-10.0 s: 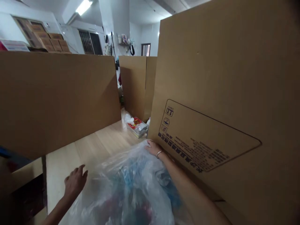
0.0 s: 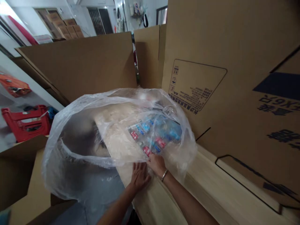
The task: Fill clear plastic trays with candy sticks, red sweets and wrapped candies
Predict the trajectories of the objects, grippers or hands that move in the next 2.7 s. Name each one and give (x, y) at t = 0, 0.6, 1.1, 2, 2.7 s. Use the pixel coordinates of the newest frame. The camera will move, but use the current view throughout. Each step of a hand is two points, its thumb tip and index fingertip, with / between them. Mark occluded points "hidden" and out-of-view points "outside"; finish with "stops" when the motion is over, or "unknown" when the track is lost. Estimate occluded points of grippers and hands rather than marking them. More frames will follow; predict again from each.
large clear plastic bag of candy packs: (120, 137) (134, 140) (136, 137) (146, 137) (138, 139)
left hand: (151, 178)/(148, 164) (149, 177)/(147, 168) (158, 188)/(154, 169) (156, 175)/(151, 163) (151, 183)/(150, 168)
right hand: (149, 160)/(150, 160) (150, 162)/(151, 164) (151, 162)/(151, 162) (152, 162)/(152, 165) (153, 167)/(149, 163)

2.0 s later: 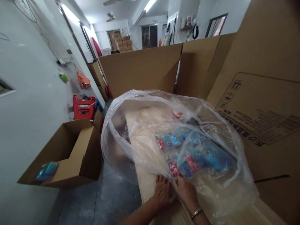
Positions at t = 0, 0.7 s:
large clear plastic bag of candy packs: (173, 150) (165, 149)
left hand: (177, 198)/(173, 181) (170, 204)/(171, 186)
right hand: (176, 180)/(175, 184) (177, 188)/(173, 180)

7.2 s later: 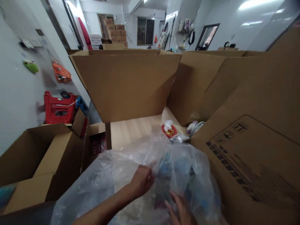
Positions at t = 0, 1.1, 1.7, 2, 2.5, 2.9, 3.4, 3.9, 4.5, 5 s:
large clear plastic bag of candy packs: (145, 181) (147, 184) (149, 185) (145, 187) (148, 185) (145, 188) (146, 186) stops
left hand: (154, 177)/(156, 171) (160, 198)/(159, 187) (166, 211)/(162, 196) (167, 211)/(161, 198) (173, 210)/(167, 200) (179, 220)/(170, 200) (179, 220)/(173, 205) (177, 216)/(174, 205) (178, 217)/(175, 216) (177, 216)/(175, 213)
right hand: (166, 199)/(165, 188) (179, 214)/(178, 222) (167, 211)/(171, 216) (171, 213)/(168, 220) (178, 213)/outside (182, 213)/(178, 224) (181, 218)/outside (187, 216)/outside (178, 220)/outside (177, 217)/outside

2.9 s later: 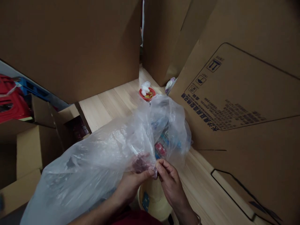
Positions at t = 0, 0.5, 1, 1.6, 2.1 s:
left hand: (154, 170)/(147, 156) (153, 170)/(150, 160) (152, 168)/(150, 159) (152, 168)/(152, 167) (153, 167)/(152, 165)
right hand: (157, 163)/(155, 171) (155, 168)/(155, 175) (160, 165)/(160, 171) (154, 169)/(152, 176) (153, 168)/(152, 174)

